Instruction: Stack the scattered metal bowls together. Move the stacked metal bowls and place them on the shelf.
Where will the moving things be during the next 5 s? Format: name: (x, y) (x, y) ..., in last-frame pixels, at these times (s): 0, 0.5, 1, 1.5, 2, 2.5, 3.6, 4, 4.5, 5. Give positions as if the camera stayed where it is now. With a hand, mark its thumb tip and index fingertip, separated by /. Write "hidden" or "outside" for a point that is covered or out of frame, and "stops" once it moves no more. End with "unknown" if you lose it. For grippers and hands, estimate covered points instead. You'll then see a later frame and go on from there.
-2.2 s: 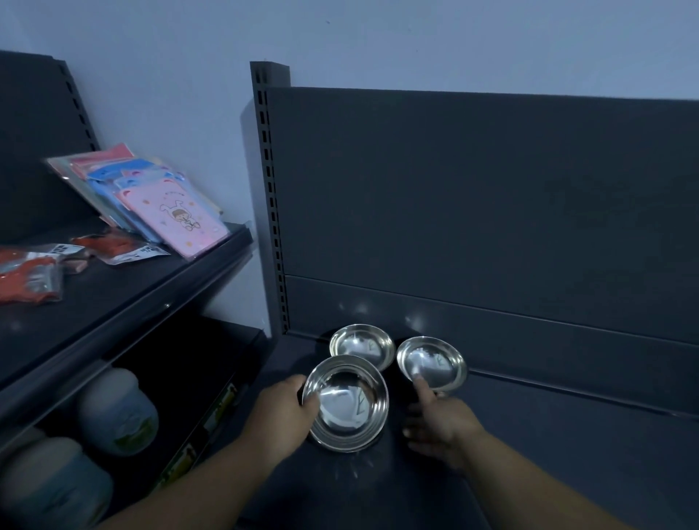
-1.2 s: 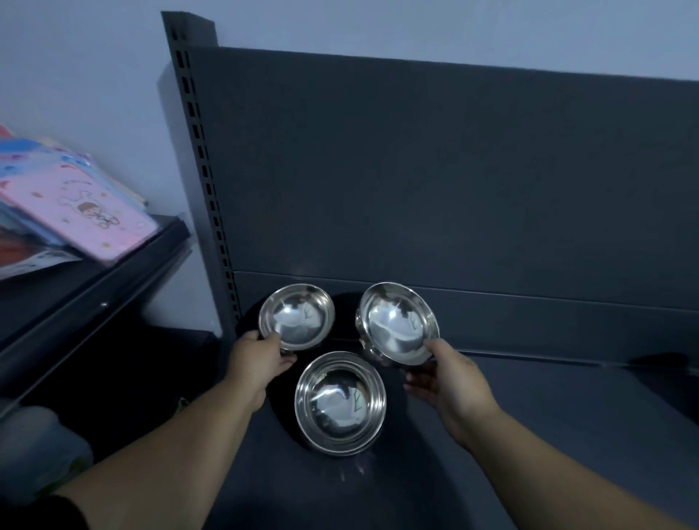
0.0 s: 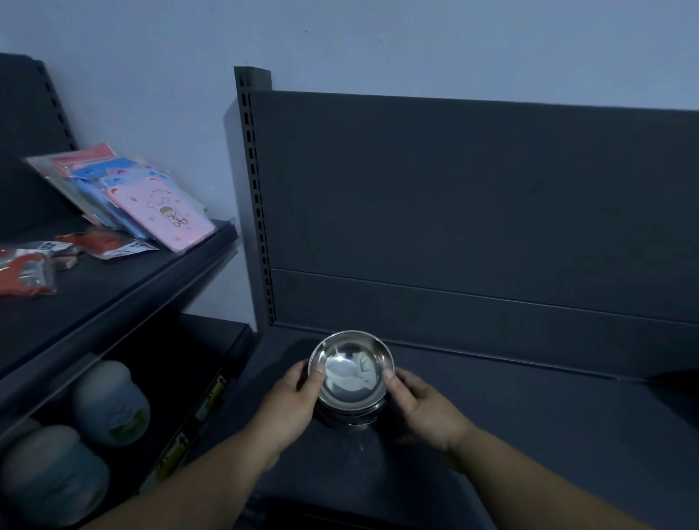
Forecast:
short stack of steel bowls: (351, 413) (367, 417) (512, 507) outside hidden hidden outside outside outside outside
single steel bowl: (351, 370) (362, 374) (566, 482) hidden hidden hidden outside outside outside outside
left hand: (323, 359)/(318, 355) (348, 387)/(344, 366) (546, 503)/(520, 447) unknown
right hand: (384, 366)/(384, 361) (385, 375)/(380, 374) (613, 503)/(584, 487) unknown

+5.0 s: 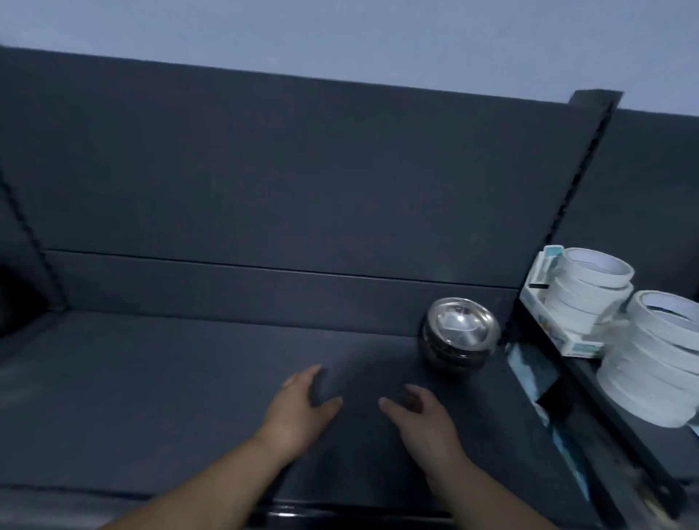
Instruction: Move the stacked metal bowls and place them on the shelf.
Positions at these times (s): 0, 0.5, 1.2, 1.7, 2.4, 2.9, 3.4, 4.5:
tall stack of steel bowls: outside outside outside outside outside outside outside (388, 329)
left hand: (343, 395)/(318, 362) outside outside outside outside outside outside/(52, 512) (372, 355)/(369, 332)
right hand: (375, 406)/(397, 390) outside outside outside outside outside outside (399, 352)/(407, 345)

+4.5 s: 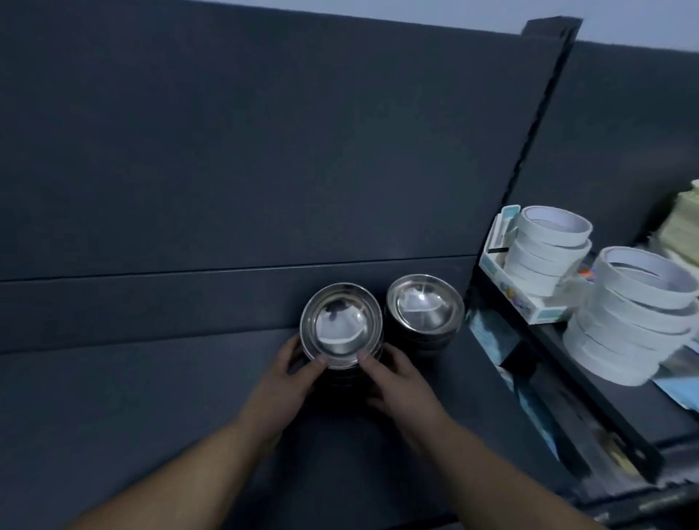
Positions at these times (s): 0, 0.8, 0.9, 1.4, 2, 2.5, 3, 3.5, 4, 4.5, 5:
tall stack of steel bowls: outside outside outside outside outside outside outside outside hidden outside (184, 451)
left hand: (327, 360)/(321, 333) outside outside unknown
right hand: (357, 352)/(366, 339) outside outside unknown

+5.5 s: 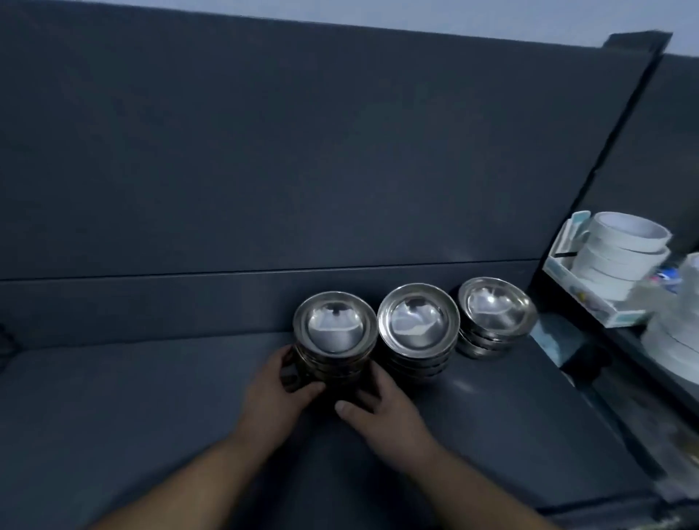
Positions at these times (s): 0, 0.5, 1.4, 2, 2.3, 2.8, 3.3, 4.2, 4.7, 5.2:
tall stack of steel bowls: outside outside outside outside outside outside outside hidden outside (444, 479)
left hand: (323, 389)/(304, 348) (286, 487)/(269, 439) unknown
right hand: (335, 412)/(358, 360) (347, 457)/(351, 415) unknown

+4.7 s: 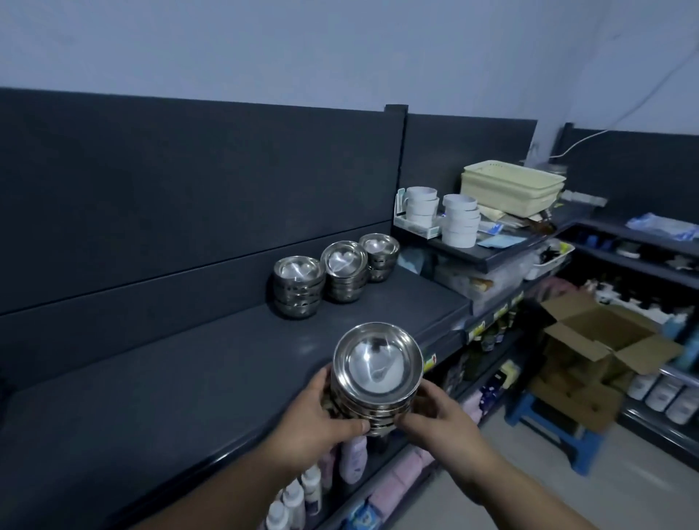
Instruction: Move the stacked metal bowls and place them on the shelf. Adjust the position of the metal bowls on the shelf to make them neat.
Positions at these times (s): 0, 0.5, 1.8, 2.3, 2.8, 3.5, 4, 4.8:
tall stack of steel bowls: (376, 375) (388, 295) (402, 272) stops
tall stack of steel bowls: outside outside outside outside outside outside outside (88, 422)
left hand: (372, 431)/(351, 369) (387, 323)/(370, 292) (362, 337)/(335, 322) outside outside outside outside (71, 488)/(56, 418)
right hand: (392, 425)/(394, 379) (401, 319)/(401, 300) (407, 310)/(408, 300) outside outside outside outside (116, 480)/(152, 403)

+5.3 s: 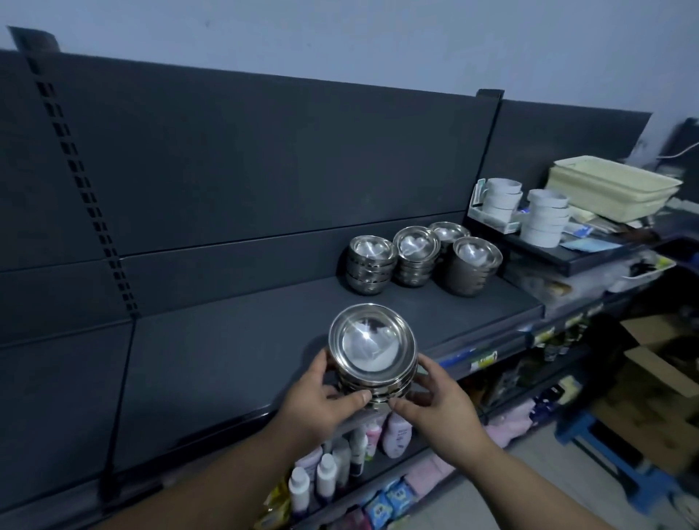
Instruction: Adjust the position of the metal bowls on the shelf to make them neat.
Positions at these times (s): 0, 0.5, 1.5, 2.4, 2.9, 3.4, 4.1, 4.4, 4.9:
tall stack of steel bowls: (371, 354) (343, 306) (334, 297) stops
left hand: (372, 398)/(347, 341) (343, 338)/(330, 306) (306, 296)/(315, 298) (306, 296)/(312, 292) (339, 327)/(304, 275) (343, 326)/(313, 278) (338, 326)/(308, 273) (344, 314)/(309, 272) (345, 316)/(312, 277)
right hand: (389, 403)/(405, 353) (359, 342)/(368, 309) (351, 290)/(348, 275) (361, 289)/(357, 275) (359, 318)/(356, 273) (366, 321)/(356, 277) (363, 326)/(360, 288) (359, 315)/(358, 277) (363, 315)/(361, 276)

